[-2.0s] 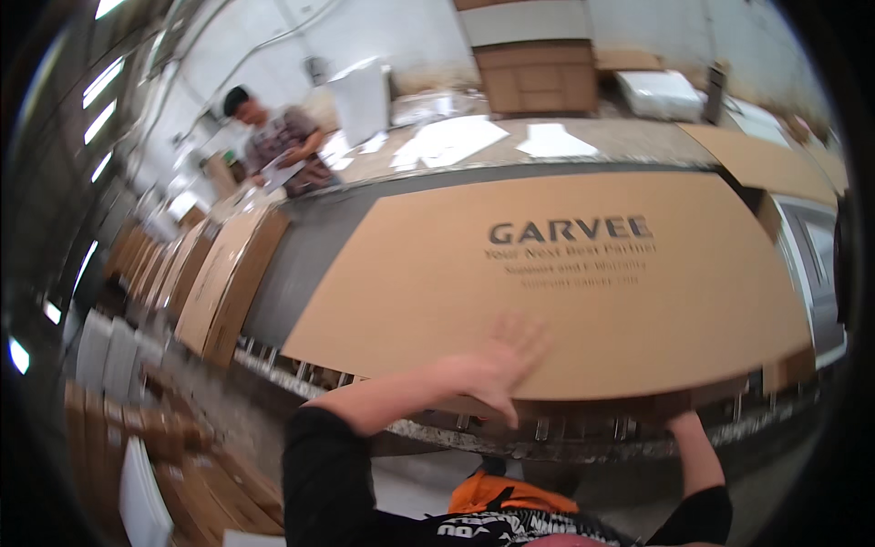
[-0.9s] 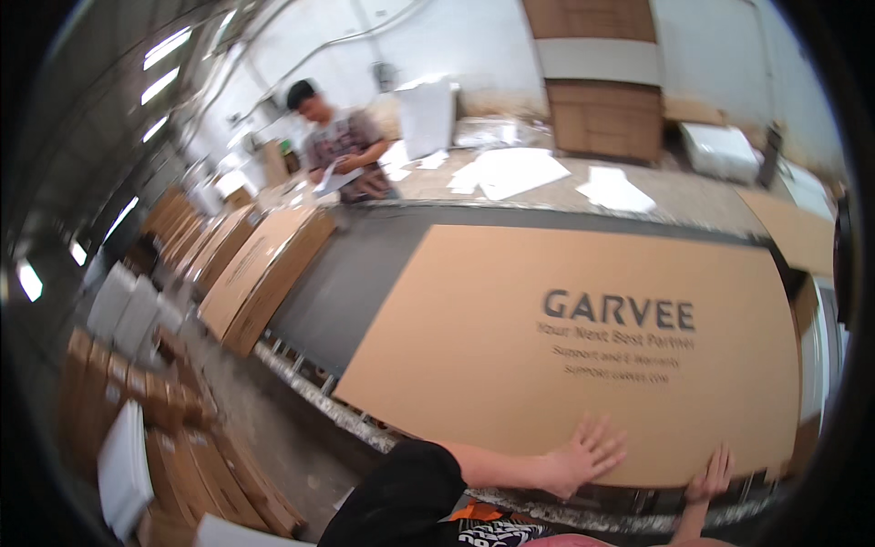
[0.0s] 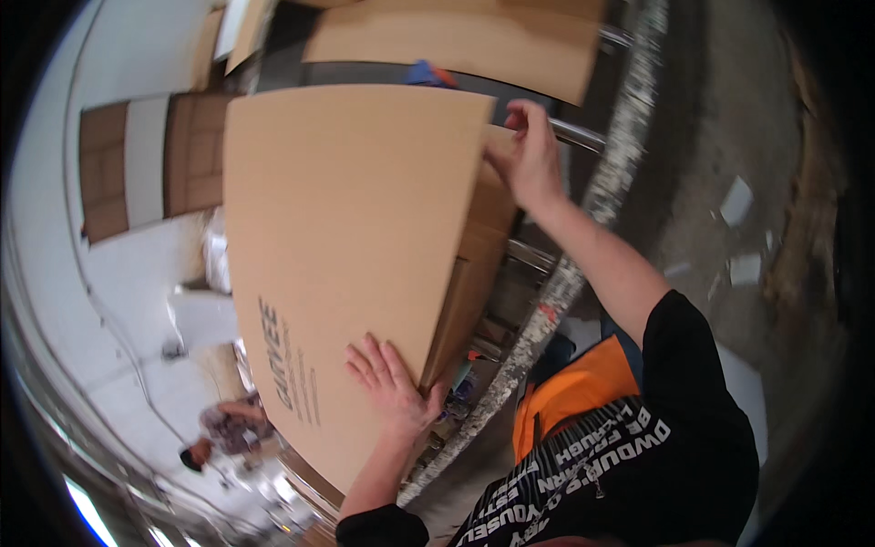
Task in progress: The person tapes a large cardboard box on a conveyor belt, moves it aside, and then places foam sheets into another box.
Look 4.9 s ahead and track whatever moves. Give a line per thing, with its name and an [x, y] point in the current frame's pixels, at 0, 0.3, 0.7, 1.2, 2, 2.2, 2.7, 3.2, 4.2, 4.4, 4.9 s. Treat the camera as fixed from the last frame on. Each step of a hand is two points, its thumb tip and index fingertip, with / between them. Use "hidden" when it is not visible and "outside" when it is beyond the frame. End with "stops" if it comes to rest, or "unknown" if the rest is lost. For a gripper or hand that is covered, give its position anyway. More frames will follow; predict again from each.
large GARVEE cardboard box: [342, 273] [322, 336] [325, 364] [324, 370] [318, 392] [327, 410] [314, 421] [312, 429] [319, 446] [319, 433] [346, 388]
orange and blue tape dispenser: [431, 75] [572, 105] [320, 268] [493, 355] [447, 432] [470, 439] [356, 448] [430, 463] [386, 478] [383, 463] [425, 412]
left hand: [437, 378]/[383, 341] [464, 368]/[423, 323] [470, 340]/[396, 305] [460, 354]/[395, 323] [424, 418]/[383, 403] [407, 435]/[375, 424] [398, 450]/[352, 449] [401, 456]/[364, 449] [365, 488]/[364, 490] [370, 480]/[366, 483] [371, 480]/[360, 469]
right hand: [488, 135]/[511, 117] [575, 94]/[575, 82] [328, 259]/[315, 229] [538, 340]/[531, 311] [461, 419]/[455, 400] [475, 428]/[480, 412] [338, 457]/[342, 446] [454, 472]/[437, 456] [405, 482]/[375, 488] [396, 474]/[371, 476] [404, 477]/[390, 469]

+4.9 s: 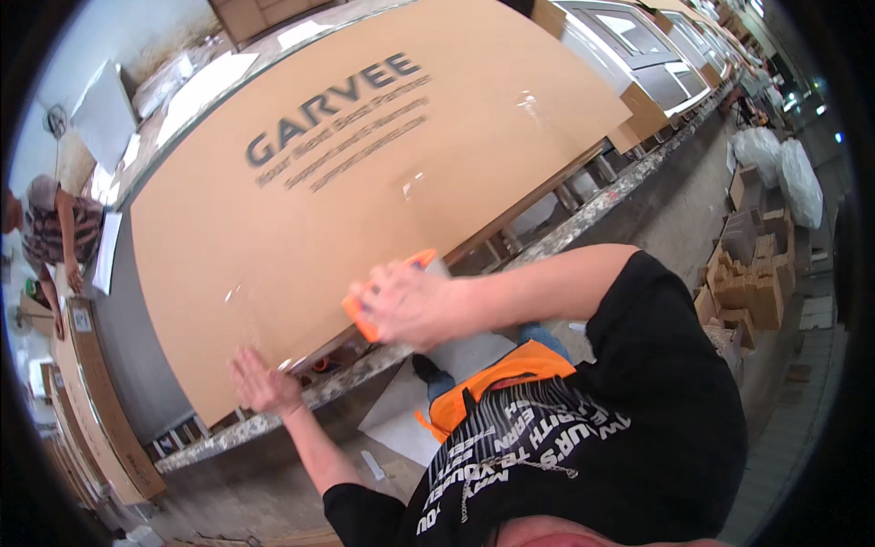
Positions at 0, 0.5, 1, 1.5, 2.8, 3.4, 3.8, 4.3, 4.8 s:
large GARVEE cardboard box: [362, 191] [471, 132] [379, 153] [334, 176] [302, 164] [333, 198] [343, 244] [334, 269] [340, 264]
orange and blue tape dispenser: [387, 295] [590, 155] [660, 207] [286, 185] stops
left hand: [267, 367]/[245, 347] [553, 191]/[526, 142] [530, 199]/[507, 145] [347, 346]/[286, 319] [358, 258]/[308, 253] [341, 289]/[295, 280] [468, 408]/[392, 388] [401, 421]/[379, 410] [417, 438]/[361, 438]
right hand: [407, 324]/[390, 304] [620, 154]/[611, 142] [670, 212]/[641, 204] [516, 84]/[516, 78] [383, 102]/[385, 91] unknown

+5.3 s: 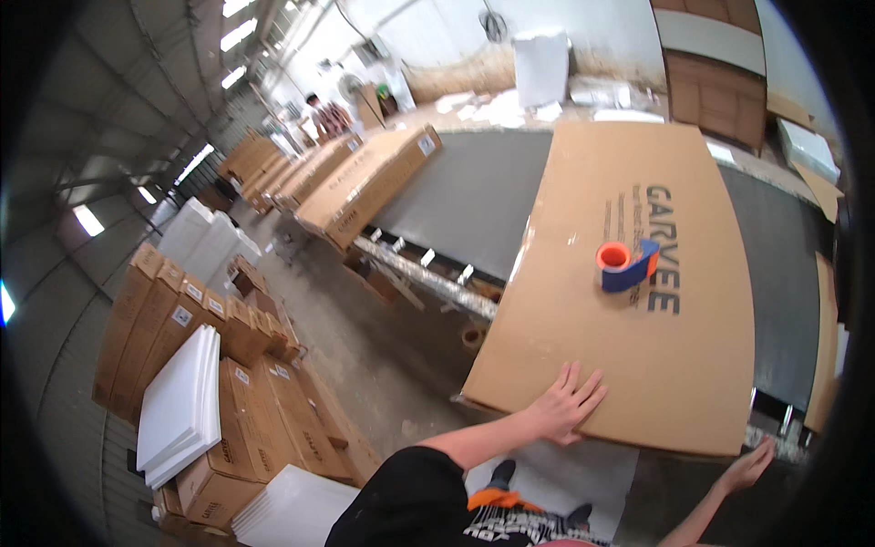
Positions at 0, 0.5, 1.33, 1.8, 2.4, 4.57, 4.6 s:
large GARVEE cardboard box: [629, 287] [626, 274] [651, 319] [659, 331] [627, 322] [604, 317] [605, 320]
orange and blue tape dispenser: [625, 265] [644, 257] [685, 485] [614, 520] [541, 373] [427, 396] [421, 391]
left hand: [579, 438]/[605, 386] [608, 443]/[628, 400] [622, 437]/[671, 393] [670, 438]/[728, 393] [519, 413]/[539, 351] [516, 409]/[534, 405] [506, 406]/[525, 402]
right hand: [767, 444]/[770, 437] [646, 258]/[647, 254] [667, 502]/[675, 494] [593, 528]/[615, 517] [551, 359]/[569, 354] [418, 397]/[454, 401] [408, 391]/[444, 396]

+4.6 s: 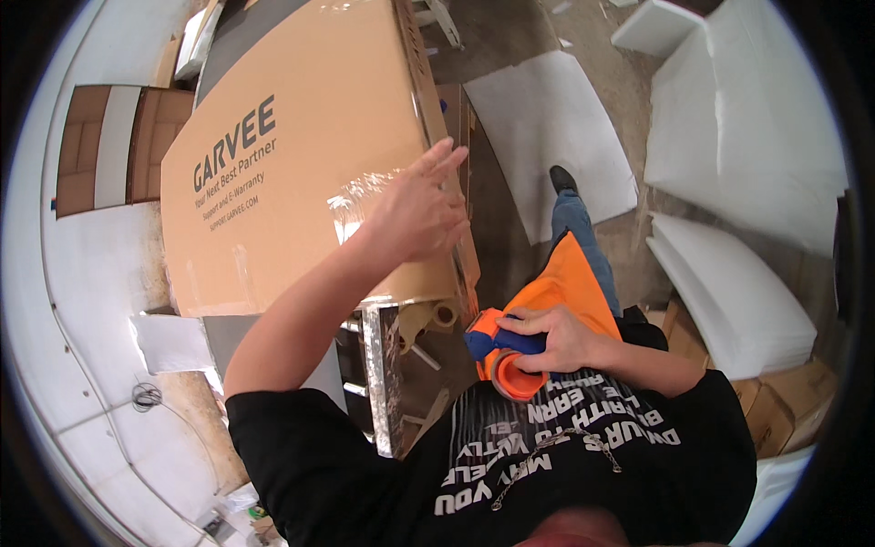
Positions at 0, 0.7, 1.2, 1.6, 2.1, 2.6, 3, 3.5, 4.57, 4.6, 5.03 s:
large GARVEE cardboard box: [308, 164] [372, 166] [375, 162] [355, 136] [304, 134] outside [229, 13] [220, 80] [260, 258] [262, 277] [223, 326]
orange and blue tape dispenser: [507, 351] [480, 307] [499, 223] [418, 396] [575, 67] [374, 34] [508, 55] [464, 2] [396, 120] [414, 211] [257, 375]
left hand: [465, 233]/[453, 217] [465, 328]/[445, 231] [442, 308]/[449, 253] [453, 328]/[448, 300] [344, 29]/[309, 8] outside [427, 1]/[402, 19] outside/[405, 11] [356, 366]/[344, 382] [345, 392]/[335, 412] [393, 402]/[417, 424]
right hand: [519, 368]/[500, 321] [513, 314]/[491, 293] [520, 256]/[490, 230] [462, 370]/[446, 358] [580, 67]/[564, 41] outside/[352, 16] [464, 4]/[446, 22] outside/[431, 18] [441, 62]/[404, 99] [457, 108]/[418, 148] [278, 280]/[272, 305]

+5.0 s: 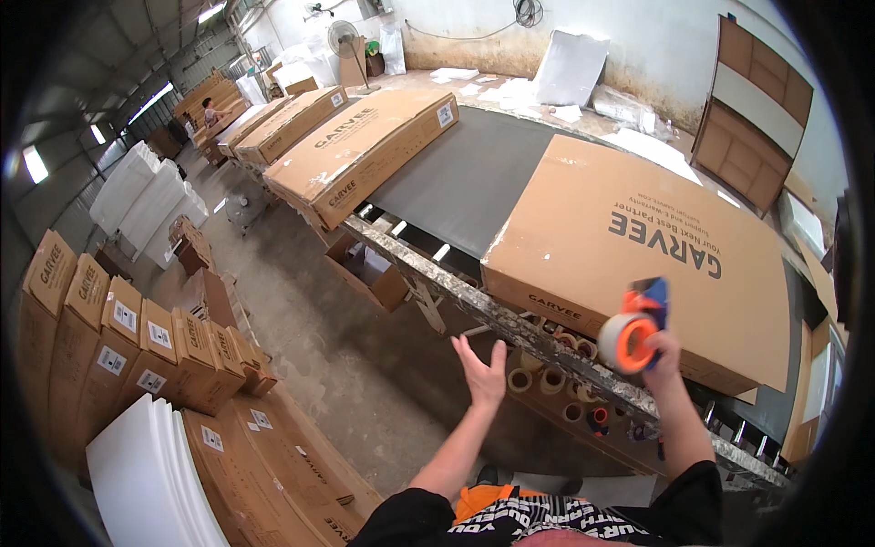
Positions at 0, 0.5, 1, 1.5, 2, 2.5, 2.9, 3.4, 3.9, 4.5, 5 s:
large GARVEE cardboard box: [649, 260] [659, 242] [635, 238] [649, 220] [654, 246] [632, 276] [591, 318] [580, 315] [600, 313] [614, 287] [593, 276]
orange and blue tape dispenser: [636, 328] [708, 265] [594, 254] [594, 254] [594, 254] [594, 254] [594, 254] [594, 254] [594, 254] [594, 254] [611, 235]
left hand: [500, 339]/[458, 332] [558, 274]/[512, 295] [545, 228]/[507, 229] [580, 235]/[554, 236] [625, 300]/[601, 270] [595, 288]/[565, 261] [492, 288]/[489, 264] [491, 406]/[533, 363] [509, 409]/[544, 364] [555, 414]/[595, 378] [569, 440]/[599, 390]
right hand: [652, 344]/[637, 313] [712, 277]/[704, 274] [763, 343]/[754, 337] [701, 351]/[715, 357] [748, 259]/[748, 273] [755, 295]/[754, 305] [688, 441]/[684, 444] [655, 497]/[661, 484] [643, 488]/[644, 486] [644, 366]/[664, 358] [586, 218]/[584, 217]

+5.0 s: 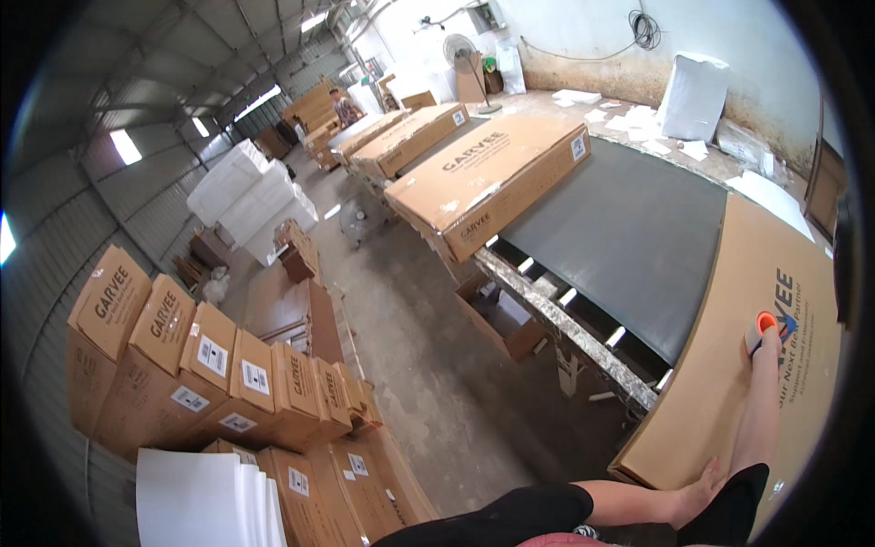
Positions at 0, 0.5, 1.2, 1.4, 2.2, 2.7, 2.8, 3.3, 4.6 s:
large GARVEE cardboard box: [745, 369] [750, 392] [751, 373] [752, 376] [759, 415] [777, 437] hidden [756, 422] [743, 425]
orange and blue tape dispenser: [770, 332] hidden [681, 541] outside outside hidden [713, 541] [682, 501] [583, 405]
left hand: [688, 523]/[725, 480] [711, 509]/[751, 475] [704, 511]/[747, 477] [650, 474]/[694, 432] [642, 464]/[687, 410] [710, 484]/[759, 432] unknown

